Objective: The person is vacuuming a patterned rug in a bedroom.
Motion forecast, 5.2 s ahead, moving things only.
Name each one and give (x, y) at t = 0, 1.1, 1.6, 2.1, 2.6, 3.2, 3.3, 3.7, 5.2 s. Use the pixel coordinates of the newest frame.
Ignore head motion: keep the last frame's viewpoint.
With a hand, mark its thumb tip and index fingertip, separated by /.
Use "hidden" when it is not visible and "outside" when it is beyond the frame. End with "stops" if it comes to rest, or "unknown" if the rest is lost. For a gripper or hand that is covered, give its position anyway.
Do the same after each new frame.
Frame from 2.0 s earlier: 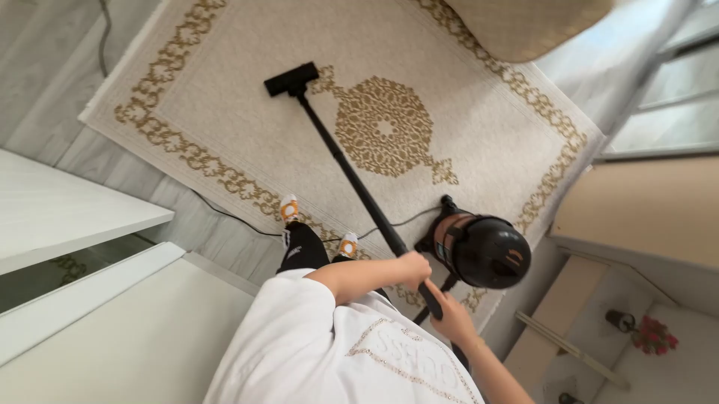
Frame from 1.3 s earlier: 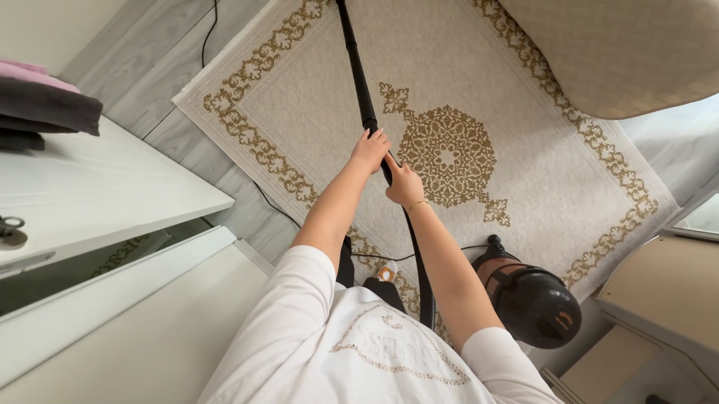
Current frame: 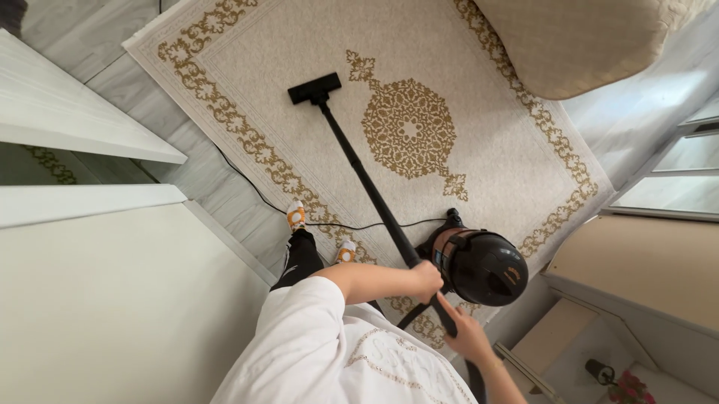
black vacuum wand with floor nozzle and hose: (371, 189) (277, 118) (352, 240) (353, 223) (247, 117) (276, 187) (300, 219) (339, 277) (299, 245)
left hand: (424, 298)/(425, 288) (304, 183)/(314, 170) (384, 320)/(386, 305) (406, 317)/(409, 307) (290, 191)/(298, 170) (311, 242)/(323, 227) (335, 266)/(343, 256) (400, 358)/(400, 350) (342, 292)/(350, 277)
right hand: (448, 336)/(439, 292) (313, 211)/(305, 186) (415, 373)/(406, 335) (448, 364)/(430, 325) (325, 213)/(294, 183) (343, 284)/(323, 252) (368, 323)/(351, 290) outside/(420, 377) (375, 337)/(355, 307)

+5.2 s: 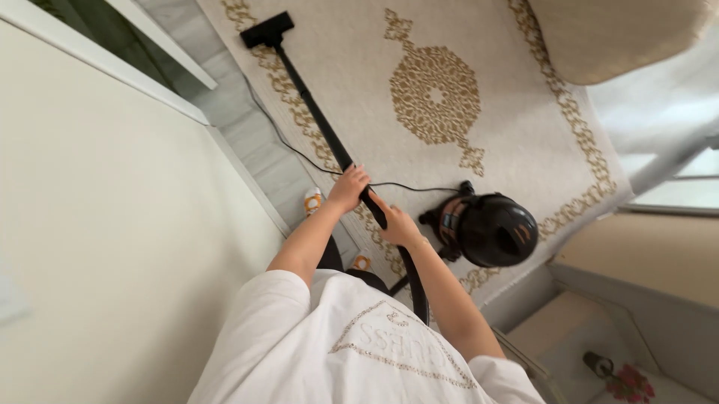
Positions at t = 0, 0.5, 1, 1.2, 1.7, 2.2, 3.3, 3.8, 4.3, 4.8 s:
black vacuum wand with floor nozzle and hose: (325, 127) (382, 232) (347, 163) (323, 111) (293, 32) (372, 156) (466, 75) outside (450, 83) (442, 166)
left hand: (356, 193)/(367, 179) (430, 337)/(435, 332) (384, 244)/(389, 242) (352, 170)/(360, 161) (311, 99)/(330, 114) (389, 177)/(387, 187) (463, 123)/(462, 138) (442, 43)/(442, 62) (446, 142)/(438, 154) (440, 246)/(432, 239)
right hand: (385, 230)/(371, 192) outside/(467, 366) (414, 299)/(410, 261) (379, 226)/(374, 185) (338, 124)/(326, 81) (442, 283)/(436, 236) (471, 182)/(485, 138) (437, 69)/(451, 31) (435, 191)/(451, 151) (426, 303)/(446, 280)

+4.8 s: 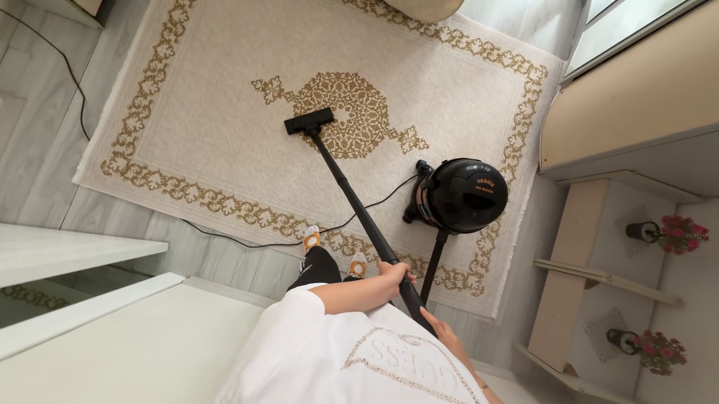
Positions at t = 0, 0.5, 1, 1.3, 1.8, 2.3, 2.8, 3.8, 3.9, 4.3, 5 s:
black vacuum wand with floor nozzle and hose: (358, 208) (330, 143) (253, 35) (245, 26) (261, 90) (269, 116) (235, 32) (261, 49) (272, 71) (297, 181) (303, 38)
left hand: (408, 267)/(398, 265) (373, 192)/(366, 192) (278, 79)/(283, 95) (278, 88)/(275, 99) (293, 153)/(293, 159) (304, 190)/(303, 196) (260, 95)/(259, 101) (292, 123)/(290, 126) (302, 150)/(301, 153) (311, 291)/(302, 279) (319, 118)/(316, 121)
right hand: (419, 339)/(422, 306) (375, 249)/(373, 209) (274, 135)/(267, 91) (259, 115)/(259, 83) (279, 187)/(278, 152) (287, 224)/(293, 192) (237, 122)/(246, 94) (266, 143)/(270, 111) (276, 171)/(282, 139) (271, 313)/(291, 283) (287, 131)/(305, 105)

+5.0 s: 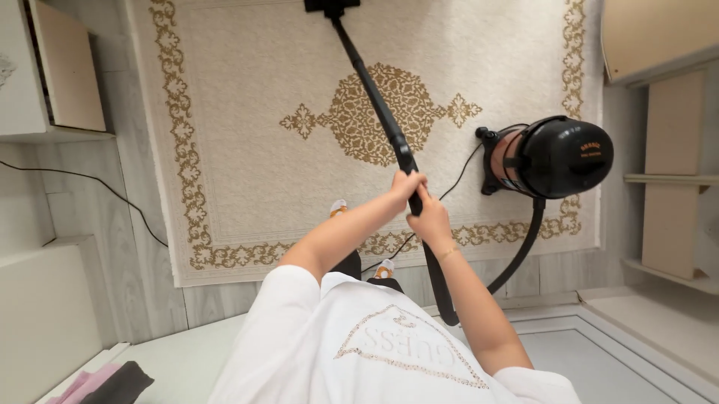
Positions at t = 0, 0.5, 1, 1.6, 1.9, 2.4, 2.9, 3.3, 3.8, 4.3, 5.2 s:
black vacuum wand with floor nozzle and hose: (379, 103) (359, 62) (408, 154) (447, 230) (432, 172) (423, 59) (451, 86) (473, 118) (462, 119) (443, 75) (515, 176)
left hand: (424, 178)/(421, 182) (399, 119)/(395, 123) (438, 182)/(429, 185) (472, 276)/(454, 267) (452, 218)/(440, 213) (536, 111)/(541, 105) outside outside outside (590, 172)/(627, 154) (593, 278)/(589, 269)
right hand: (412, 215)/(418, 180) (382, 148)/(391, 112) (452, 268)/(451, 230) (493, 373)/(501, 341) (470, 302)/(476, 268) (436, 158)/(440, 150) (470, 183)/(473, 140) (498, 212)/(499, 172) (487, 226)/(488, 188) (466, 190)/(472, 148) (625, 307)/(615, 272)

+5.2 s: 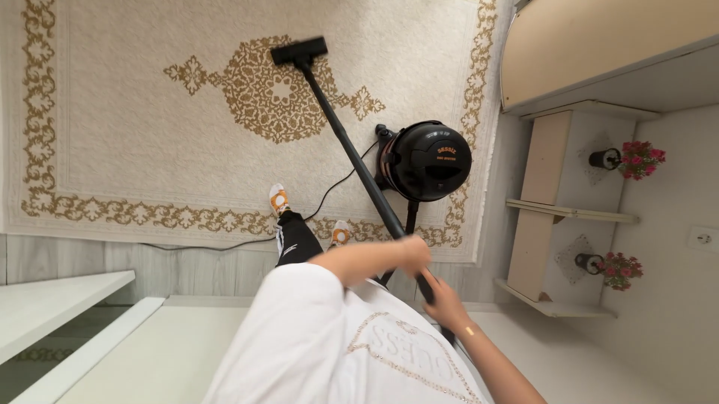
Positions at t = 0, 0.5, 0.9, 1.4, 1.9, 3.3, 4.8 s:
black vacuum wand with floor nozzle and hose: (356, 160) (329, 112) (257, 24) (285, 123) (365, 214) (233, 122) (157, 132)
left hand: (410, 274)/(410, 265) (387, 210)/(388, 204) (301, 112)/(310, 104) (323, 207)/(326, 189) (444, 309)/(443, 301) (295, 198)/(297, 180) (251, 163)/(252, 160)
right hand: (426, 304)/(423, 268) (404, 235)/(394, 200) (315, 137)/(295, 96) (341, 229)/(322, 195) (474, 344)/(457, 306) (314, 217)/(290, 187) (268, 188)/(229, 171)

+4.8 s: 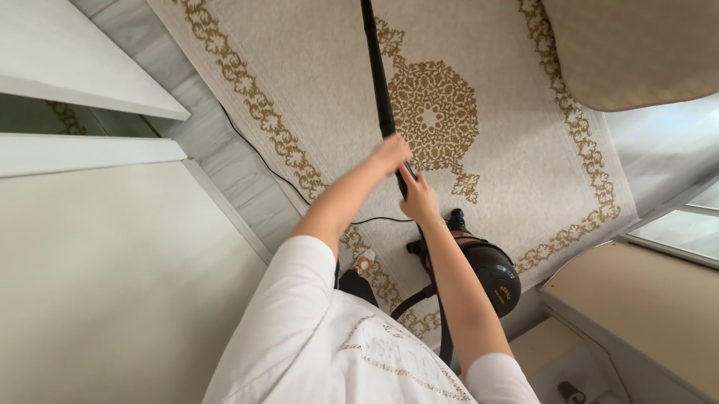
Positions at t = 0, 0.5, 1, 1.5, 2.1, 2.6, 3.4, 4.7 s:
black vacuum wand with floor nozzle and hose: (379, 79) (357, 106) (401, 246) (396, 242) (287, 109) (270, 142) (372, 291) (275, 229)
left hand: (398, 161)/(401, 159) (372, 179)/(378, 175) (434, 333)/(437, 321) (450, 343)/(453, 333) (330, 185)/(337, 178) (306, 217)/(312, 200) outside/(437, 380) (318, 291)/(325, 276)
right hand: (407, 200)/(400, 162) (377, 224)/(372, 190) (453, 377)/(448, 342) (474, 385)/(466, 350) (347, 226)/(328, 192) (319, 248)/(306, 218) outside/(447, 397) (333, 322)/(320, 293)

